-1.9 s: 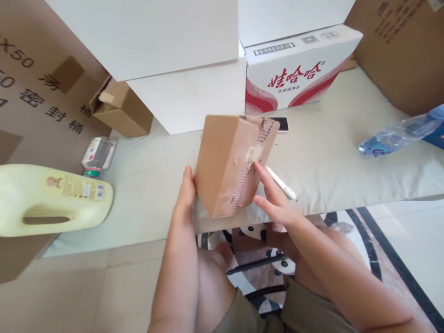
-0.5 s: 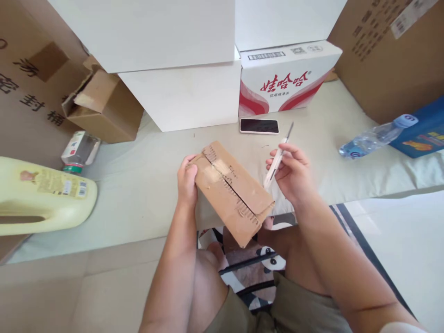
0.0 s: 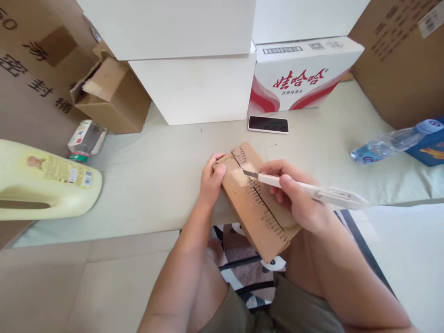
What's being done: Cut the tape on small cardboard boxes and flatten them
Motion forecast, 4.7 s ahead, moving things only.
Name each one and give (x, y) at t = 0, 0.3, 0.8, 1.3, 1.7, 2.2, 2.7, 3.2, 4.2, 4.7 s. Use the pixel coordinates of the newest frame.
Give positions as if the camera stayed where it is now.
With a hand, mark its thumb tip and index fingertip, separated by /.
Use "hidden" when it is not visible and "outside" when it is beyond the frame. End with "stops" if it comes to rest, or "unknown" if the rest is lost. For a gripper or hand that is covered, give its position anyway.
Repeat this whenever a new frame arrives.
white utility knife: (305, 190) (298, 191) (291, 196) (301, 199) (297, 200) (295, 203) (294, 203) (306, 206) (318, 203) (317, 203)
right hand: (277, 174)/(264, 175) (266, 175)/(259, 177) (263, 182)/(254, 181) (271, 185)/(262, 189) (268, 184)/(258, 182) (268, 187)/(259, 187) (268, 187)/(259, 188) (276, 190)/(268, 195) (278, 191)/(273, 195) (279, 191)/(273, 196)

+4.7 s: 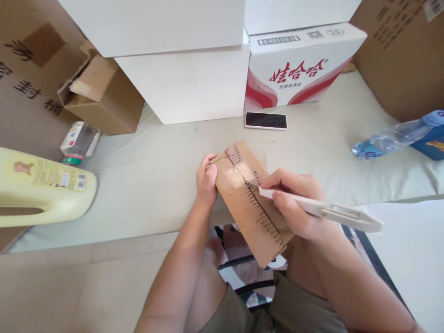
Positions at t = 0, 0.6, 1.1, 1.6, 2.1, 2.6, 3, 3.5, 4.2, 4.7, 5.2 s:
small brown cardboard box with zipper print: (252, 203) (251, 203) (252, 204) (251, 203) (251, 203) (252, 202) (253, 202) (253, 204) (248, 208) (261, 209) (262, 209)
white utility knife: (314, 206) (314, 209) (313, 210) (314, 212) (316, 210) (322, 206) (313, 215) (322, 207) (352, 211) (323, 211) (298, 207)
left hand: (215, 162)/(219, 161) (216, 160)/(220, 162) (216, 161)/(220, 162) (214, 161)/(220, 162) (212, 161)/(218, 160) (213, 163)/(223, 159) (213, 163)/(225, 158) (210, 161)/(223, 159) (195, 153)/(199, 173) (220, 163)/(214, 181) (221, 164)/(214, 181)
right hand: (273, 194)/(268, 199) (273, 194)/(268, 198) (273, 194)/(266, 198) (272, 193)/(267, 199) (275, 192)/(268, 198) (280, 192)/(270, 197) (278, 195)/(271, 201) (277, 192)/(269, 200) (328, 181)/(300, 184) (280, 199)/(272, 193) (271, 197)/(266, 194)

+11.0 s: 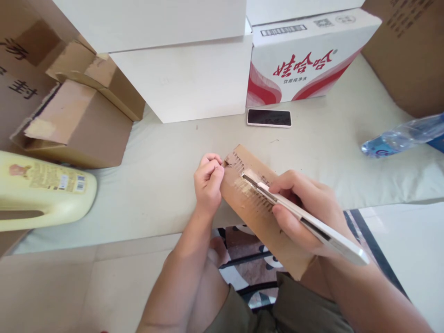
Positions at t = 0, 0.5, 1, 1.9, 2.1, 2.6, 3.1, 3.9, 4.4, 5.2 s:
small brown cardboard box with zipper print: (265, 212) (265, 212) (265, 212) (244, 193) (232, 185) (207, 175) (214, 174) (218, 172) (216, 170) (210, 175)
white utility knife: (305, 219) (305, 218) (310, 216) (356, 178) (358, 193) (309, 180) (314, 177) (310, 179) (306, 178) (314, 171)
left hand: (221, 165)/(215, 183) (220, 166)/(214, 183) (221, 165)/(215, 183) (190, 153)/(194, 165) (174, 154)/(183, 163) (152, 156)/(155, 170) (162, 152)/(165, 167) (170, 151)/(167, 169) (173, 152)/(168, 167) (167, 155)/(162, 165)
right hand: (277, 207)/(274, 200) (278, 205)/(274, 199) (279, 204)/(278, 201) (342, 173)/(338, 161) (348, 188)/(332, 173) (300, 181)/(292, 175) (302, 173)/(290, 172) (291, 175)/(284, 175) (287, 173)/(281, 176) (318, 153)/(311, 169)

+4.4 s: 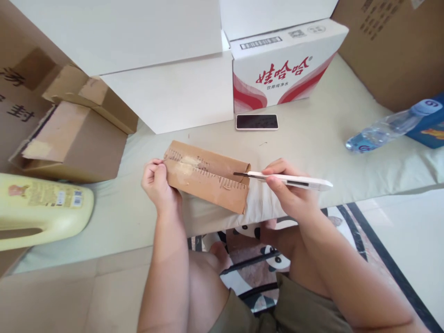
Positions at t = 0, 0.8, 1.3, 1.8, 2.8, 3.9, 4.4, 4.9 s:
small brown cardboard box with zipper print: (207, 177) (201, 182) (209, 167) (217, 151) (215, 158) (242, 160) (229, 149) (210, 148)
white utility knife: (284, 179) (296, 172) (269, 183) (273, 181) (292, 170) (318, 190) (311, 168) (295, 166)
right hand: (266, 176)/(263, 179) (297, 155)/(294, 170) (252, 179)/(251, 184) (260, 181)/(257, 185) (280, 164)/(284, 167) (308, 186)/(289, 186) (311, 155)/(304, 165) (295, 156)/(287, 163)

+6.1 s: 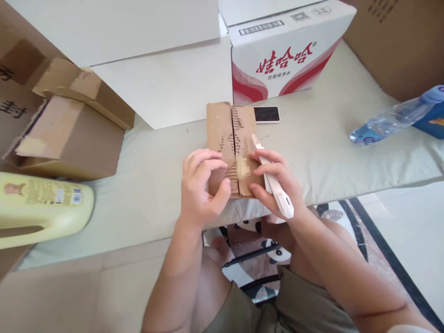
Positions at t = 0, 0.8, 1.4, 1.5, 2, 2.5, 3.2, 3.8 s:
small brown cardboard box with zipper print: (232, 150) (224, 151) (233, 153) (239, 154) (239, 154) (239, 155) (244, 155) (201, 154)
white utility knife: (272, 178) (260, 181) (297, 194) (302, 193) (295, 199) (294, 210) (329, 173) (275, 159)
left hand: (225, 178)/(225, 172) (214, 163)/(206, 163) (224, 171)/(230, 165) (234, 175)/(237, 166) (238, 184)/(245, 174) (236, 185)/(242, 174) (255, 192)/(236, 170) (148, 169)/(158, 178)
right hand: (250, 186)/(253, 178) (241, 190)/(243, 183) (304, 190)/(270, 192) (290, 184)/(274, 189) (272, 181)/(265, 192) (268, 189)/(264, 204) (319, 159)/(309, 166) (244, 189)/(246, 172)

